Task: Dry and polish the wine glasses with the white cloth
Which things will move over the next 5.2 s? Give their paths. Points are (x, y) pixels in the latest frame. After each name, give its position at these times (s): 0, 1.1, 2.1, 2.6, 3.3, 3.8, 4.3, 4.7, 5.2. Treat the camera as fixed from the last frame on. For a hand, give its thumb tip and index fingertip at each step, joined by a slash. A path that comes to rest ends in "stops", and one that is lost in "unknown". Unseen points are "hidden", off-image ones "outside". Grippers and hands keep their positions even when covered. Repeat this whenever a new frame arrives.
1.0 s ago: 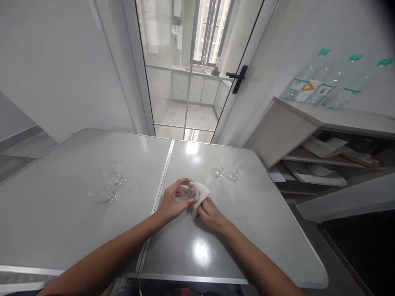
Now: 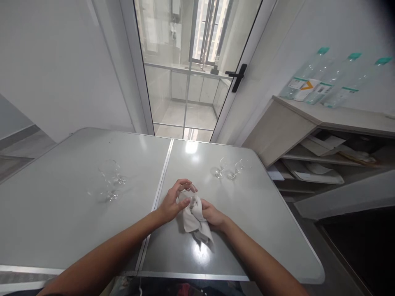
white cloth: (196, 218) (196, 205) (197, 202) (211, 186) (206, 190) (199, 195) (198, 196) (197, 192) (207, 189)
clear wine glass: (186, 197) (186, 195) (185, 192) (183, 186) (185, 194) (186, 194) (187, 194) (191, 202) (181, 192)
left hand: (191, 199)/(191, 184) (192, 197)/(188, 182) (192, 200)/(189, 180) (178, 185)/(172, 170) (191, 208)/(180, 188) (193, 207)/(184, 188) (193, 207)/(187, 188) (197, 215)/(195, 197) (190, 196)/(182, 181)
right hand: (190, 212)/(189, 211) (189, 204)/(190, 209) (191, 204)/(193, 207) (215, 182)/(211, 181) (210, 182)/(208, 181) (208, 183)/(205, 184) (202, 189)/(198, 184) (200, 190)/(196, 189) (213, 191)/(210, 188)

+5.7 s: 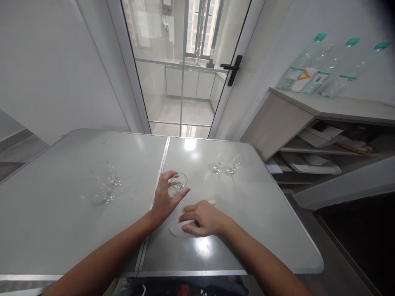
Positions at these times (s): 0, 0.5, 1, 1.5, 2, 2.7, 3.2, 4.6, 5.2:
white cloth: (188, 224) (188, 214) (199, 198) (204, 191) (204, 191) (203, 191) (213, 195) (200, 197) (187, 201)
clear wine glass: (178, 184) (180, 184) (202, 166) (209, 160) (209, 160) (207, 159) (224, 172) (234, 176) (234, 176)
left hand: (187, 189)/(177, 174) (188, 188)/(179, 172) (181, 181)/(175, 169) (182, 182)/(179, 173) (183, 183)/(182, 177) (187, 187)/(188, 189) (188, 188)/(187, 189) (185, 184)/(186, 186) (185, 190)/(181, 182)
right hand: (185, 230)/(181, 223) (182, 211)/(179, 201) (195, 191)/(192, 182) (201, 183)/(201, 178) (201, 184)/(200, 178) (201, 183)/(200, 178) (212, 186)/(216, 188) (202, 183)/(204, 192) (198, 184)/(194, 181)

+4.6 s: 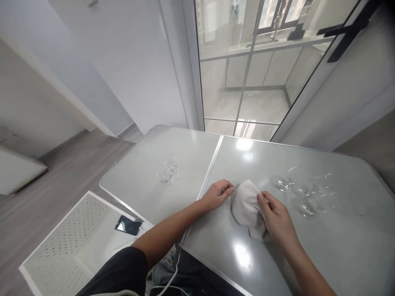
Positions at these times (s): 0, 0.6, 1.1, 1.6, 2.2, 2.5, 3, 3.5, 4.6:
white cloth: (249, 209) (233, 206) (237, 207) (236, 210) (256, 185) (241, 193) (247, 195) (248, 195) (250, 194)
clear wine glass: (165, 176) (165, 176) (165, 176) (165, 173) (235, 182) (237, 194) (241, 196) stops
left hand: (233, 188)/(234, 191) (233, 195)/(230, 185) (202, 184)/(198, 180) (169, 174)/(162, 170) (230, 190)/(232, 174) (230, 203)/(232, 184) (236, 204)/(235, 189) (238, 205)/(236, 189) (238, 208)/(238, 190)
right hand: (256, 195)/(255, 205) (250, 194)/(244, 189) (250, 195)/(246, 193) (246, 198)/(243, 195) (262, 194)/(257, 187) (240, 203)/(244, 186) (254, 200)/(251, 190) (250, 202)/(249, 191) (252, 201)/(254, 194)

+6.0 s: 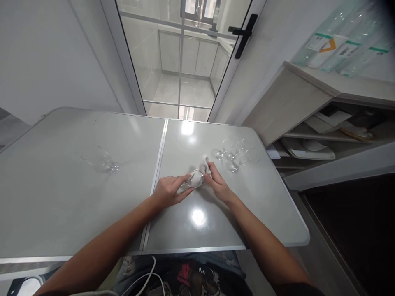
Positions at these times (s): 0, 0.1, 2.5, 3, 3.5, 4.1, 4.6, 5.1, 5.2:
white cloth: (199, 174) (200, 173) (200, 163) (193, 178) (192, 184) (194, 170) (202, 177) (190, 202) (185, 201)
clear wine glass: (193, 180) (194, 180) (196, 177) (186, 172) (183, 175) (175, 178) (179, 181) (175, 170) (180, 171)
left hand: (190, 188)/(191, 177) (191, 188)/(190, 176) (194, 185)/(183, 176) (191, 180)/(186, 164) (187, 177)/(182, 162) (183, 189)/(168, 167) (188, 191)/(174, 172) (185, 174)/(173, 158) (188, 176)/(177, 158)
right hand: (205, 174)/(201, 169) (207, 171)/(203, 167) (210, 166)/(198, 168) (190, 180)/(185, 175) (187, 185)/(189, 186) (201, 170)/(198, 168) (197, 174)/(198, 179) (195, 207)/(180, 196) (190, 208)/(176, 196)

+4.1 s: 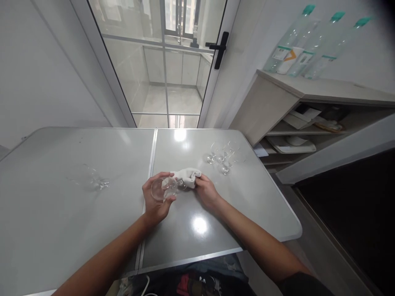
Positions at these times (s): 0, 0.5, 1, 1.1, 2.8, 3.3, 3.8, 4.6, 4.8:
white cloth: (186, 178) (194, 184) (184, 210) (180, 210) (205, 183) (191, 187) (183, 186) (187, 203) (184, 201)
clear wine glass: (165, 188) (170, 191) (166, 180) (171, 181) (216, 162) stops
left hand: (175, 198)/(158, 178) (181, 200)/(165, 182) (177, 182)/(164, 168) (180, 184)/(168, 168) (191, 194)/(189, 180) (184, 185)/(183, 184) (169, 180)/(169, 181) (164, 180)/(170, 179) (137, 172)/(140, 168)
right hand: (192, 177)/(189, 175) (189, 182)/(191, 186) (190, 215)/(174, 205) (185, 216)/(170, 206) (204, 184)/(203, 177) (195, 176)/(192, 166) (194, 186)/(186, 177) (189, 191)/(182, 190) (189, 190)/(182, 184)

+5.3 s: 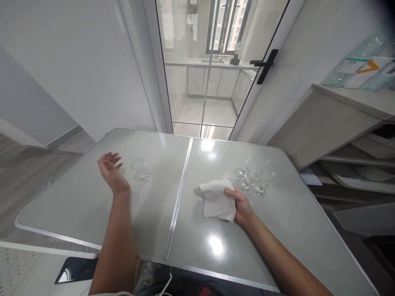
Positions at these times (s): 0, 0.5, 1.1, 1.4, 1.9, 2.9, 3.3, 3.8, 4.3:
white cloth: (218, 200) (219, 196) (214, 193) (216, 192) (222, 190) (219, 196) (234, 187) (215, 189) (214, 184)
clear wine glass: (142, 170) (151, 164) (207, 194) (207, 197) (211, 194) (210, 200) (216, 191) (220, 204) (214, 196)
left hand: (106, 161)/(116, 154) (161, 169)/(151, 156) (207, 202)/(212, 190) (214, 209)/(213, 192) (216, 205)/(214, 193) (217, 207)/(215, 191) (214, 201)/(210, 200) (215, 205)/(208, 210) (206, 201)/(205, 206)
right hand: (225, 191)/(221, 184) (227, 187)/(224, 184) (214, 204)/(216, 182) (223, 200)/(220, 179) (235, 188)/(225, 174) (221, 203)/(216, 184) (228, 194)/(232, 178) (235, 189)/(223, 177) (219, 211)/(205, 204)

